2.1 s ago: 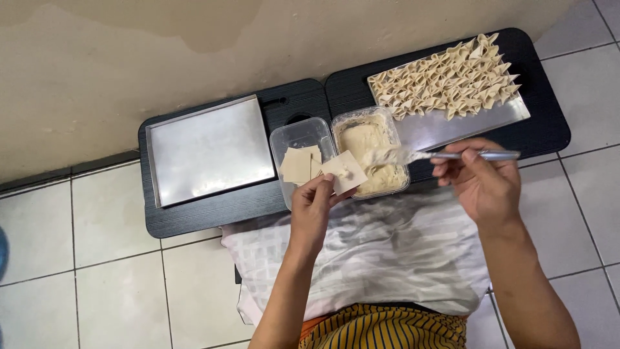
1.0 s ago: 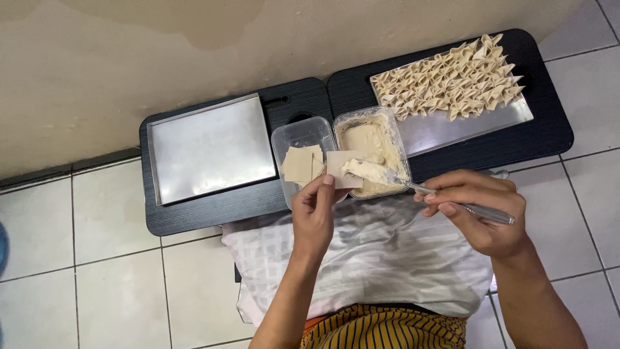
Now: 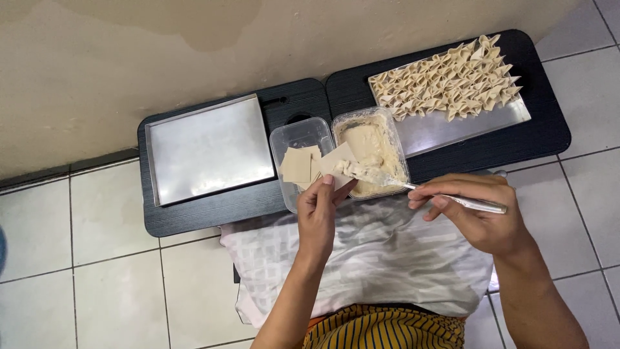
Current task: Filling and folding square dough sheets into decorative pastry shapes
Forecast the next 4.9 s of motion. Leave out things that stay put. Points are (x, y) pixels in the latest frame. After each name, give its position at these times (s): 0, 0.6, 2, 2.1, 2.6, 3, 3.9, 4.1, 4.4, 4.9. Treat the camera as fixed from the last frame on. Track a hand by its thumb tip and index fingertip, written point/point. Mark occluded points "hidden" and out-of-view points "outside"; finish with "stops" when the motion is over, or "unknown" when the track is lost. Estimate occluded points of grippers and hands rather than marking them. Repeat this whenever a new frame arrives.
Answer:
square dough sheet with filling: (339, 166) (345, 170) (341, 167) (342, 168) (344, 175) (340, 173) (343, 180) (344, 180) stops
left hand: (327, 177)/(336, 203) (337, 181)/(350, 192) (335, 184)/(350, 182) (336, 185)/(351, 176) (332, 180)/(347, 194) (327, 179)/(344, 192) (338, 187)/(352, 185) (337, 187)/(349, 198) (331, 182)/(352, 187) (328, 179)/(351, 179)
right hand: (431, 205)/(420, 193) (432, 200)/(420, 185) (435, 199)/(425, 181) (434, 200)/(425, 183) (443, 199)/(428, 196) (435, 206)/(422, 192) (442, 209)/(430, 191) (440, 209)/(430, 193) (436, 222)/(427, 206) (437, 214)/(428, 203)

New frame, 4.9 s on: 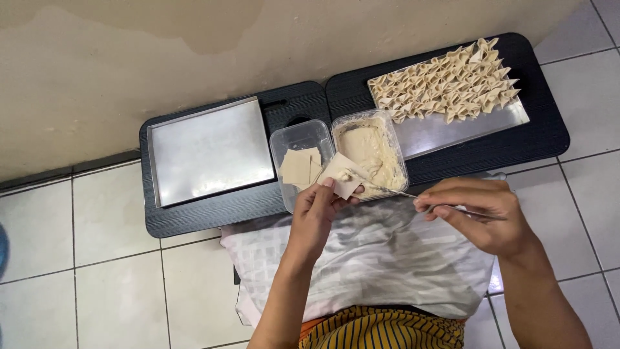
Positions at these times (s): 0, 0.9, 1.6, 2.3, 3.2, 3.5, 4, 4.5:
metal fork: (424, 200) (417, 200) (416, 208) (419, 208) (438, 180) (406, 179) (396, 182) (369, 172)
square dough sheet with filling: (344, 176) (340, 178) (335, 177) (329, 175) (329, 176) (332, 188) (329, 192) (340, 199)
left hand: (328, 181)/(351, 181) (330, 184)/(351, 190) (325, 189)/(338, 198) (317, 181)/(342, 180) (317, 182)/(337, 177) (317, 189)/(335, 176) (314, 191)/(332, 182) (324, 197)/(342, 204)
right hand: (437, 216)/(428, 205) (435, 215)/(422, 203) (427, 227)/(416, 214) (431, 223)/(422, 213) (459, 191)/(451, 178) (417, 185)/(410, 181) (408, 220)/(399, 188) (358, 211)/(354, 208)

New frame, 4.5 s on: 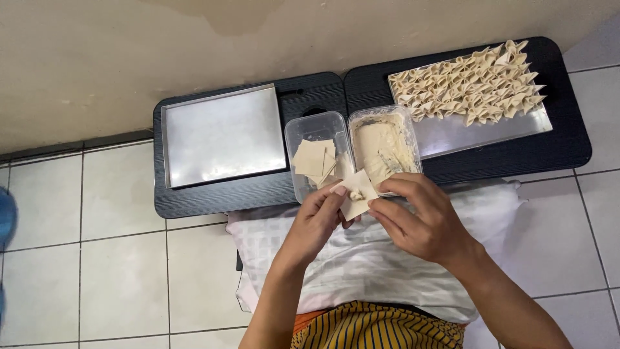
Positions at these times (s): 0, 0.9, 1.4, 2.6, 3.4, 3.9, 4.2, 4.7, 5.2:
square dough sheet with filling: (356, 194) (368, 200) (371, 202) (373, 200) (381, 201) (384, 205) (384, 209) (388, 215) (388, 204)
left hand: (340, 190)/(358, 200) (375, 212)/(375, 189) (376, 209)/(379, 198) (378, 208)/(379, 194) (373, 206)/(370, 205) (372, 216)/(370, 203) (377, 214)/(370, 200) (388, 216)/(365, 208) (389, 221)/(387, 210)
right hand: (374, 207)/(370, 204) (382, 202)/(384, 202) (382, 201)/(386, 203) (389, 194)/(389, 197) (391, 196)/(393, 192) (398, 199)/(404, 191) (397, 204)/(403, 194) (395, 212)/(398, 203) (393, 201)/(397, 199)

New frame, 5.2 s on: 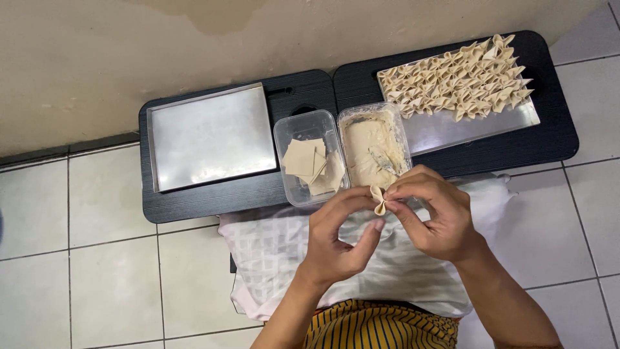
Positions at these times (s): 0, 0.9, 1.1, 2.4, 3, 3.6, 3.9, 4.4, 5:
square dough sheet with filling: (380, 201) (367, 191) (367, 190) (362, 199) (360, 204) (361, 208) (362, 213) (366, 218) (367, 223)
left hand: (381, 218)/(379, 207) (363, 196)/(361, 192) (360, 196)/(359, 193) (357, 206)/(358, 201) (357, 210)/(354, 204) (365, 217)/(355, 207) (366, 223)/(354, 213) (368, 224)/(359, 217) (368, 228)/(360, 222)
right hand: (385, 198)/(389, 195) (378, 198)/(387, 197) (380, 197)/(385, 196) (376, 201)/(372, 208) (370, 202)/(375, 205) (368, 203)/(373, 212) (370, 209)/(373, 211) (369, 214)/(377, 208) (371, 218)/(379, 209)

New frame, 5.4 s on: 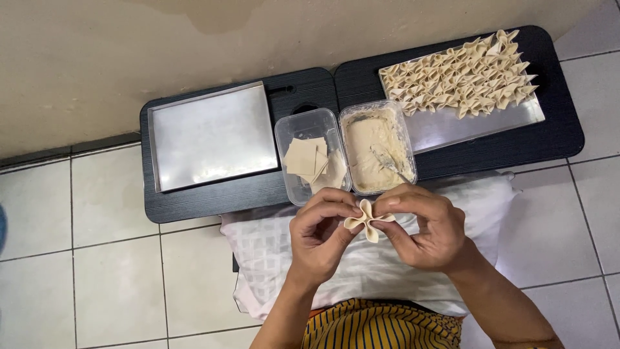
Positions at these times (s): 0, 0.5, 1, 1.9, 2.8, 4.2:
square dough sheet with filling: (367, 220) (365, 225) (365, 225) (366, 222) (458, 130) (460, 108)
left hand: (364, 223)/(361, 216) (365, 227)/(357, 220) (365, 227)/(359, 220) (365, 222)/(361, 215) (354, 202)/(362, 194) (350, 202)/(356, 195)
right hand: (373, 216)/(386, 202) (371, 220)/(379, 205) (374, 221)/(378, 211) (371, 220)/(376, 206) (476, 132)/(472, 120) (460, 104)/(463, 104)

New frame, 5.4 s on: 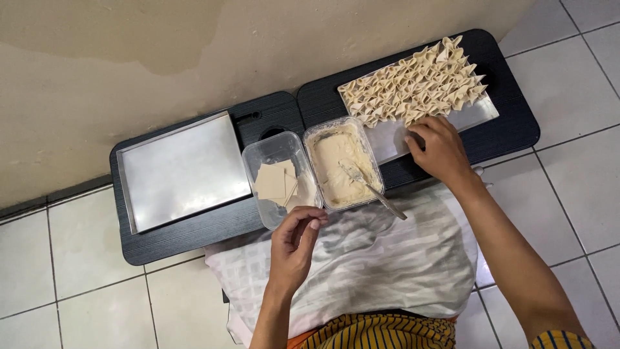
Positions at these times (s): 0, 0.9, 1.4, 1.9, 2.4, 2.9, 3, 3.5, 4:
left hand: (320, 222)/(325, 215) (266, 216)/(279, 209) (260, 216)/(269, 207) (264, 218)/(273, 210) (270, 213)/(275, 204) (273, 207)/(274, 198) (273, 207)/(273, 196) (268, 209)/(265, 203) (271, 209)/(247, 193)
right hand: (411, 139)/(411, 130) (369, 195)/(365, 191) (294, 202)/(291, 191) (282, 197)/(276, 178) (281, 187)/(278, 177) (282, 181)/(281, 178) (283, 174)/(283, 173) (286, 189)/(286, 188) (291, 182)/(287, 183)

